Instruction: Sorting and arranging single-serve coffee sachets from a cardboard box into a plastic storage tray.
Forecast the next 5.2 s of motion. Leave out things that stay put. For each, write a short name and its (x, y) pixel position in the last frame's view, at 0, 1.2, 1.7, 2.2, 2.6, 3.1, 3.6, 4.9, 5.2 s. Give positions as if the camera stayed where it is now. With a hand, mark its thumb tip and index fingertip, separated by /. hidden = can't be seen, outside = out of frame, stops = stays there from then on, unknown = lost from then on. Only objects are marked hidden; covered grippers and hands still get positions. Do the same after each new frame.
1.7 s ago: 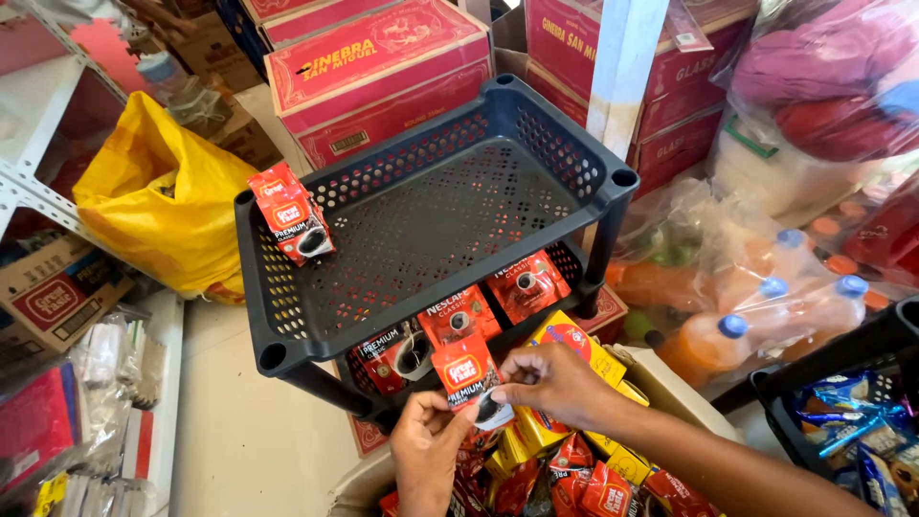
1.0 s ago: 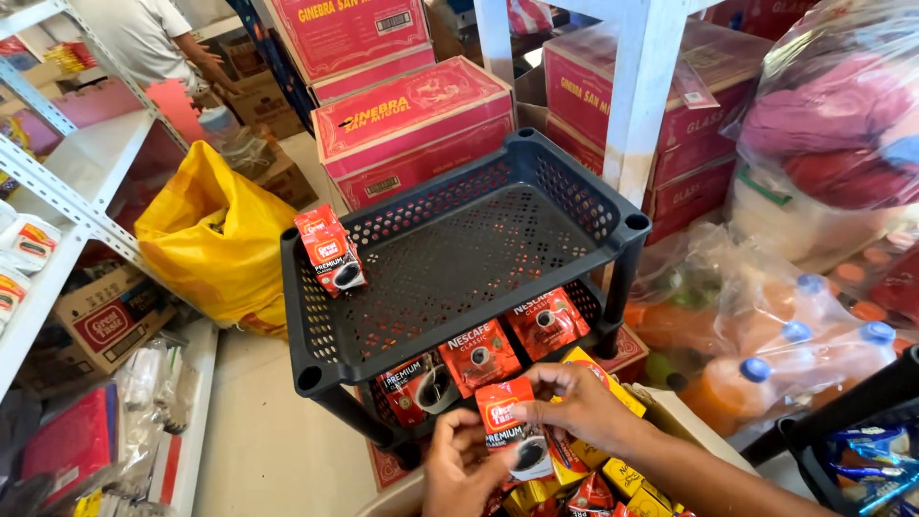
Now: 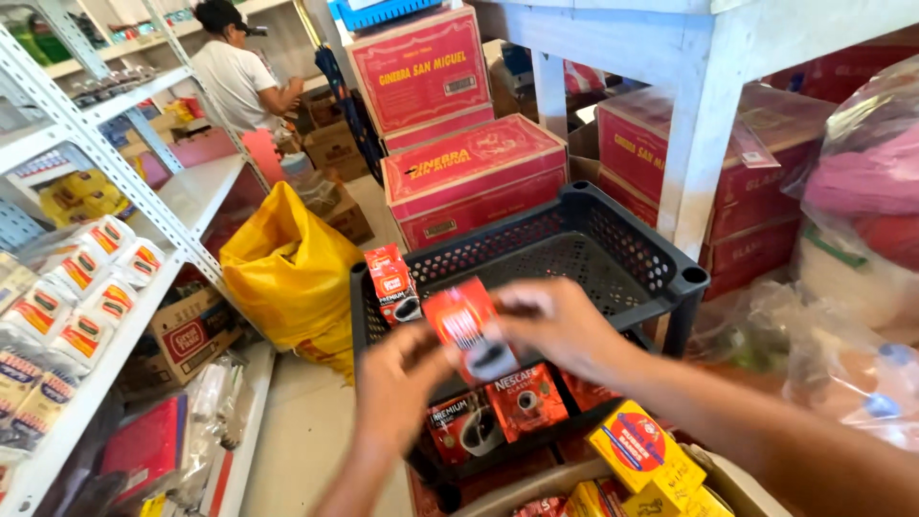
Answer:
red Great Taste coffee sachet: (471, 330) (398, 303) (397, 304) (397, 304) (391, 300) stops
left hand: (455, 353)/(450, 327) (388, 314)/(376, 310) (390, 316)/(371, 312) (380, 308)/(370, 303) (424, 361)/(414, 346) (504, 497)/(503, 490) (492, 495)/(491, 484) (462, 469)/(462, 472) (460, 471)/(461, 475)
right hand: (491, 332)/(482, 315) (410, 306)/(412, 294) (407, 310)/(419, 292) (406, 308)/(423, 293) (448, 361)/(460, 336) (544, 500)/(527, 481) outside/(541, 498) (553, 484)/(567, 498) (549, 478)/(547, 486)

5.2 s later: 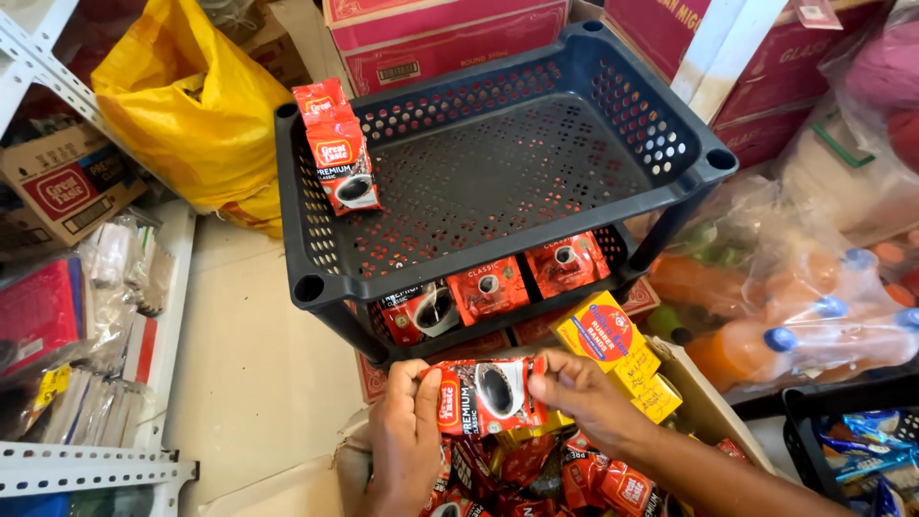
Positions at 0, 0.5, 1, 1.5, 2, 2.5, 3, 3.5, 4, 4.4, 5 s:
red Great Taste coffee sachet: (485, 395) (482, 385) (487, 363) (490, 370) (490, 388) (485, 392) (473, 370) (491, 386) (444, 322) (375, 176) (355, 202)
left hand: (432, 372)/(432, 375) (427, 369)/(440, 373) (442, 387)/(458, 357) (451, 380)/(470, 363) (456, 385)/(464, 374) (446, 380)/(466, 369) (479, 395)/(453, 351) (495, 411)/(469, 359) (449, 349)/(422, 289) (356, 189)/(348, 157) (335, 200)/(318, 190)
right hand: (532, 381)/(526, 387) (526, 387)/(518, 386) (535, 376)/(519, 374) (515, 420)/(506, 420) (510, 440)/(495, 426) (511, 442)/(504, 431) (514, 419)/(511, 366) (520, 390)/(518, 367) (480, 341)/(467, 299) (406, 192)/(403, 166) (379, 205)/(379, 191)

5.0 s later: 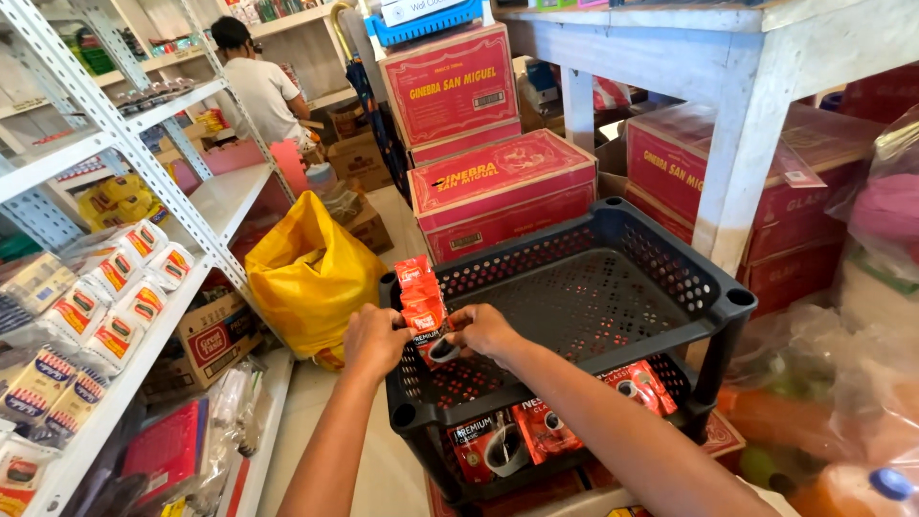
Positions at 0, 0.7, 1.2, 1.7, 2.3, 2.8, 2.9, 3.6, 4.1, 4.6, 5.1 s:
left hand: (415, 332)/(403, 325) (416, 340)/(402, 336) (412, 333)/(401, 333) (403, 332)/(397, 333) (407, 338)/(388, 332) (485, 398)/(471, 381) (527, 479)/(515, 460) outside outside outside outside
right hand: (448, 335)/(448, 324) (445, 345)/(454, 329) (446, 340)/(454, 340) (445, 340)/(453, 340) (441, 341)/(451, 337) (482, 349)/(491, 344) (526, 415)/(531, 410) outside outside outside outside

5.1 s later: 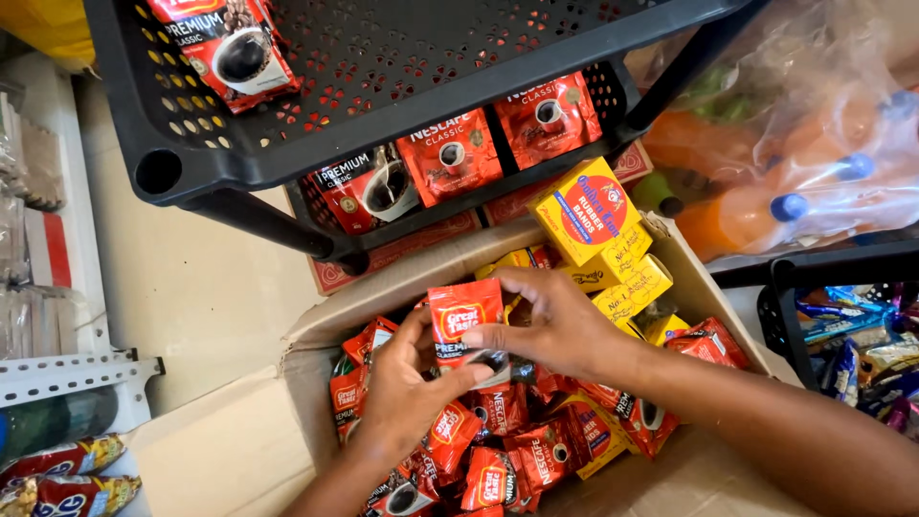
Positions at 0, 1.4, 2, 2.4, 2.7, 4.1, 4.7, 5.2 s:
red Great Taste coffee sachet: (468, 333) (437, 323) (439, 327) (450, 307) (438, 297) (253, 94) (244, 101) (232, 91)
left hand: (485, 370)/(459, 306) (473, 348)/(448, 322) (480, 367)/(449, 310) (439, 337)/(416, 314) (417, 316)/(408, 292) (218, 118)/(207, 108) (226, 138)/(182, 114) (227, 136)/(156, 89)
right hand: (470, 345)/(469, 304) (474, 340)/(474, 312) (460, 366)/(450, 312) (476, 327)/(475, 286) (472, 319)/(478, 304) (292, 98)/(308, 87) (288, 106)/(307, 93) (292, 122)/(310, 99)

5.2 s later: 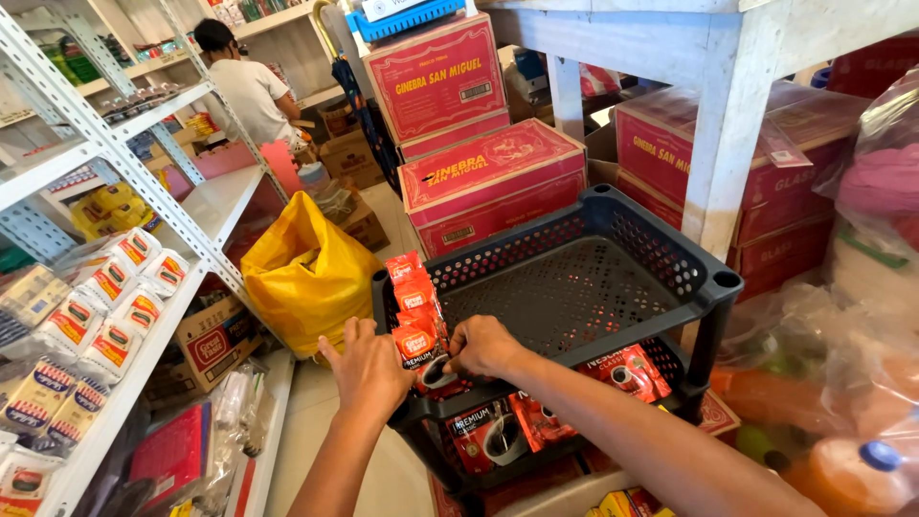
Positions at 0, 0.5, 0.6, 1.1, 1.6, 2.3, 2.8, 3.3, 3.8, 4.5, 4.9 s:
left hand: (419, 378)/(393, 356) (455, 411)/(441, 408) (481, 447)/(468, 438) outside outside outside/(532, 513) outside/(509, 491) outside outside/(526, 516) outside outside
right hand: (447, 372)/(458, 359) (467, 414)/(470, 402) (491, 448)/(492, 438) outside outside outside/(560, 499) outside outside outside/(557, 516) outside outside/(545, 499)

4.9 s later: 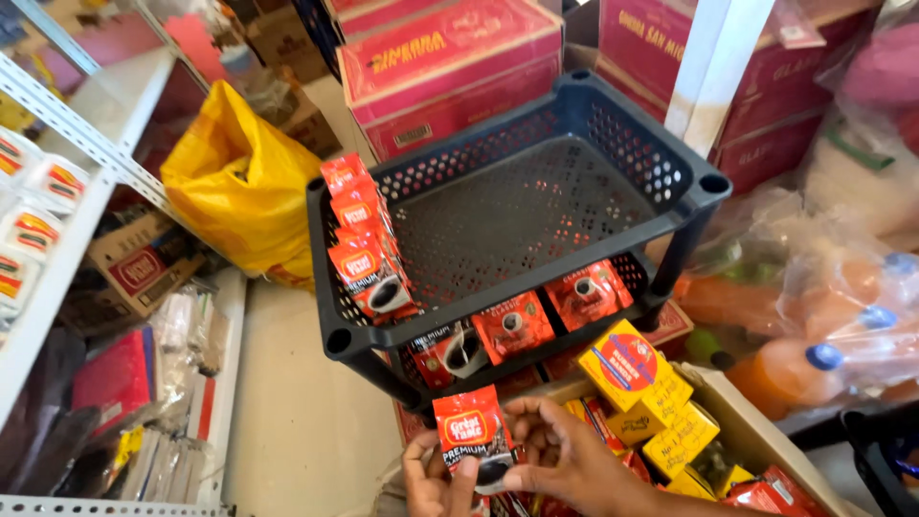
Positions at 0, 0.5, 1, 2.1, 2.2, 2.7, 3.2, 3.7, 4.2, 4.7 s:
red Great Taste coffee sachet: (475, 439) (429, 330) (393, 271) (392, 301) stops
left hand: (467, 457)/(438, 434) (402, 351)/(395, 322) (373, 273)/(363, 282) (368, 315)/(363, 319) (374, 315)/(363, 315) (358, 306)/(341, 316) (355, 308)/(338, 315) (439, 359)/(420, 363) (592, 502)/(580, 501) outside
right hand: (508, 472)/(505, 419) (458, 337)/(458, 323) (413, 262)/(422, 261) (418, 310)/(431, 301) (418, 311)/(433, 302) (425, 307)/(428, 295) (432, 312)/(434, 301) (489, 336)/(495, 316) (612, 478)/(593, 452) (624, 456)/(624, 445)

